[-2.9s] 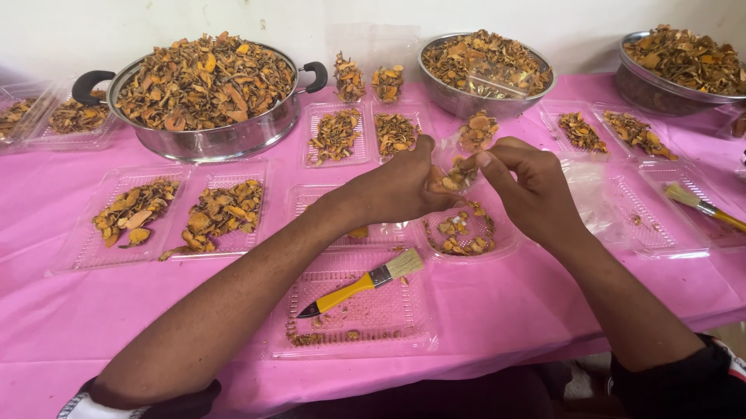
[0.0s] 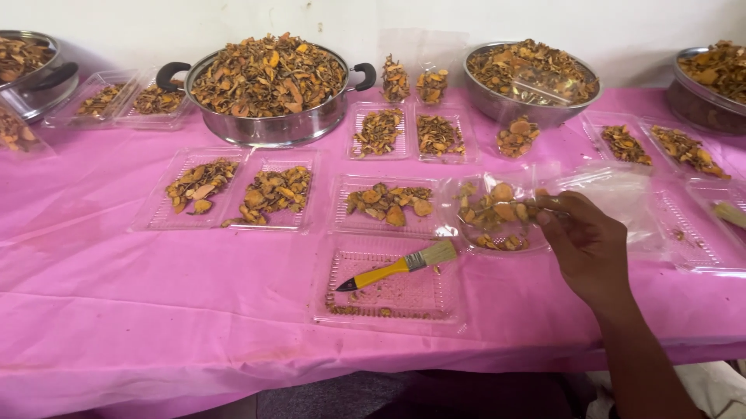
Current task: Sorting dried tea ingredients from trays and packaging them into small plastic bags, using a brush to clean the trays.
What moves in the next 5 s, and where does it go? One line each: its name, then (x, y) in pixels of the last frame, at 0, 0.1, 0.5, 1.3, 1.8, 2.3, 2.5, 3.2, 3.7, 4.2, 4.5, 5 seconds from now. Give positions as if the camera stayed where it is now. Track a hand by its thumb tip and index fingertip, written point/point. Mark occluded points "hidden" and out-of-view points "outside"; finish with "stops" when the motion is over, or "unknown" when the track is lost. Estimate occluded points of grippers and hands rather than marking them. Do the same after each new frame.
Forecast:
small plastic bag of dried tea pieces: (494, 207) (496, 207) (485, 220) (486, 219) (505, 187) (491, 157) (491, 152) (469, 175) (464, 191) (456, 187) stops
stack of empty clear plastic bags: hidden hidden (583, 88) (592, 192) stops
right hand: (542, 217)/(537, 201) (540, 218)/(533, 205) (513, 241)/(510, 223) (501, 243)/(498, 225) (519, 184)/(513, 168) (525, 146)/(509, 127) (531, 149)/(499, 160) (508, 225)/(490, 209) (496, 232)/(486, 220) (495, 233)/(472, 221) (516, 220)/(494, 208) (503, 229)/(483, 221)

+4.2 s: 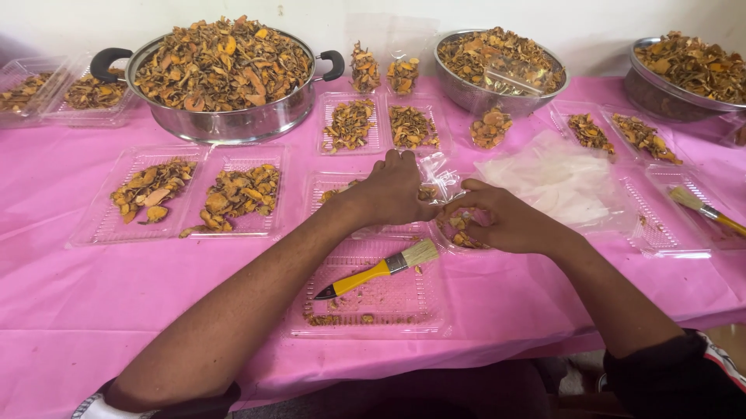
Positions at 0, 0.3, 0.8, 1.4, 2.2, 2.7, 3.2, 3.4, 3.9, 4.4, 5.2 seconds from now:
small plastic bag of dried tea pieces: (432, 184) (433, 185) (434, 189) (436, 189) (438, 191) (441, 191) (440, 196) stops
left hand: (447, 221)/(409, 173) (442, 221)/(408, 173) (443, 224)/(409, 177) (442, 223)/(411, 178) (443, 227)/(409, 185) (443, 227)/(411, 186) (447, 222)/(415, 184) (448, 222)/(414, 185) stops
right hand: (473, 229)/(449, 217) (493, 214)/(470, 202) (481, 225)/(460, 217) (496, 203)/(485, 185) (496, 228)/(483, 204) (510, 227)/(497, 216) (514, 231)/(486, 208) (509, 233)/(481, 209) (515, 235)/(495, 214) (488, 243)/(471, 224) (465, 248)/(450, 227)

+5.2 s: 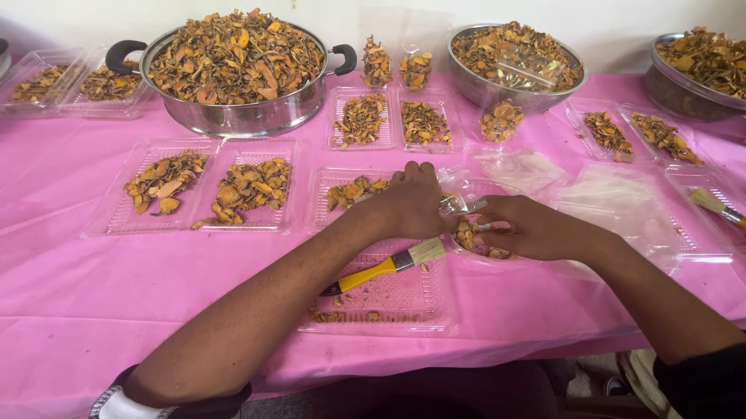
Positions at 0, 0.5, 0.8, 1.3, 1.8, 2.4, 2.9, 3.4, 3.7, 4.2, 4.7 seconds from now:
small plastic bag of dried tea pieces: (455, 196) (455, 195) (454, 182) (454, 167) (467, 173) (456, 174) (454, 188) stops
left hand: (461, 226)/(425, 186) (460, 227)/(428, 186) (457, 218)/(433, 173) (465, 206)/(438, 157) (473, 213)/(452, 157) (463, 215)/(439, 160) (459, 225)/(433, 171) stops
right hand: (477, 246)/(463, 224) (465, 251)/(460, 226) (466, 246)/(453, 225) (476, 227)/(462, 222) (503, 160)/(492, 151) (506, 213)/(481, 190) (513, 249)/(466, 215) (483, 246)/(458, 228) (490, 249)/(454, 228) (478, 255)/(451, 244) (481, 251)/(460, 249)

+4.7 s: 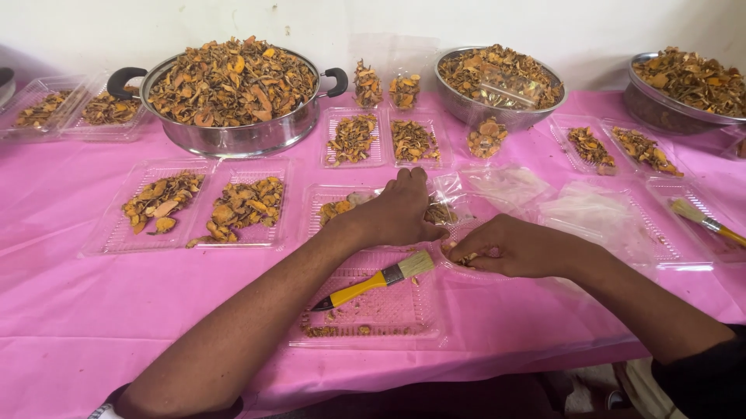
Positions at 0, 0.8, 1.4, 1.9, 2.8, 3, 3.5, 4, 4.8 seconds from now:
small plastic bag of dried tea pieces: (443, 206) (448, 192) (457, 194) (448, 178) (448, 212) (450, 213) (449, 214) (452, 215) (452, 219)
left hand: (446, 242)/(421, 193) (455, 228)/(431, 180) (463, 232)/(440, 178) (464, 212)/(433, 160) (445, 250)/(435, 189) (447, 251)/(436, 189) (446, 253)/(435, 191) stops
right hand: (469, 265)/(449, 264) (492, 206)/(481, 192) (479, 183)/(473, 145) (507, 238)/(478, 205) (483, 242)/(472, 223) (480, 237)/(463, 220) (511, 234)/(488, 220) (520, 228)/(499, 229) (506, 243)/(505, 259)

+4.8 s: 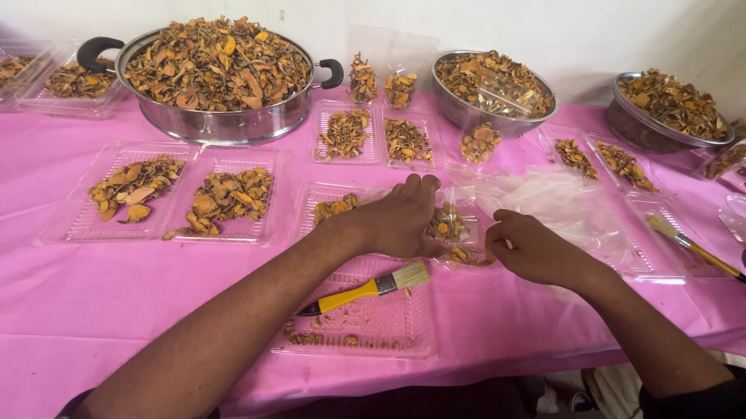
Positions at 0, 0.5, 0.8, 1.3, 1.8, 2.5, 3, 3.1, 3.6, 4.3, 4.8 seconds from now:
small plastic bag of dried tea pieces: (448, 221) (449, 221) (448, 220) (448, 221) (448, 223) (443, 217) (444, 219) (444, 218) (444, 222) (444, 198) (448, 189)
single empty clear plastic bag: hidden hidden (565, 321) (565, 321) (558, 313) (561, 206) hidden hidden hidden hidden hidden
left hand: (441, 261)/(434, 196) (441, 260)/(433, 195) (441, 260)/(433, 197) (441, 261)/(434, 198) (441, 256)/(434, 200) (442, 258)/(430, 191) (437, 257)/(427, 193) (439, 257)/(428, 194) (435, 258)/(428, 194) (450, 235)/(425, 181) (460, 225)/(430, 173)
right hand: (497, 248)/(495, 264) (501, 251)/(488, 265) (501, 250)/(468, 266) (473, 245)/(465, 249) (521, 391)/(547, 315) (586, 251)/(560, 223) (474, 260)/(449, 234) (464, 267)/(442, 246) (445, 263)/(461, 266) (487, 214)/(477, 203) (474, 175)/(475, 155)

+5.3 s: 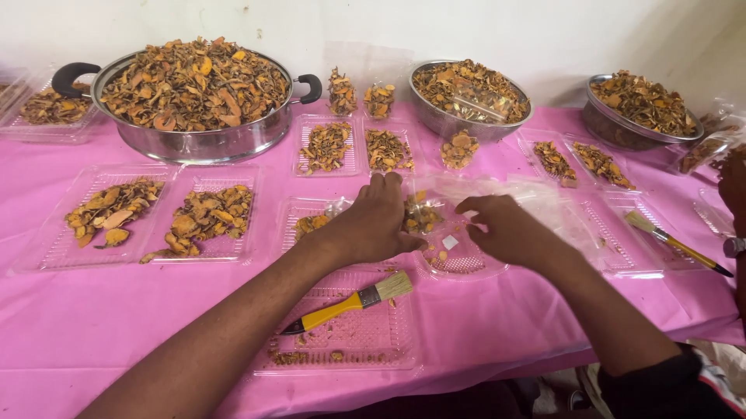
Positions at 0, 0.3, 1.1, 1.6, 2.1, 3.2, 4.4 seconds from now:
right hand: (471, 226)/(456, 212) (458, 236)/(448, 227) (441, 241)/(434, 236) (442, 242)/(437, 243) (446, 246)/(442, 250) (450, 269)/(426, 244) (442, 258)/(428, 247)

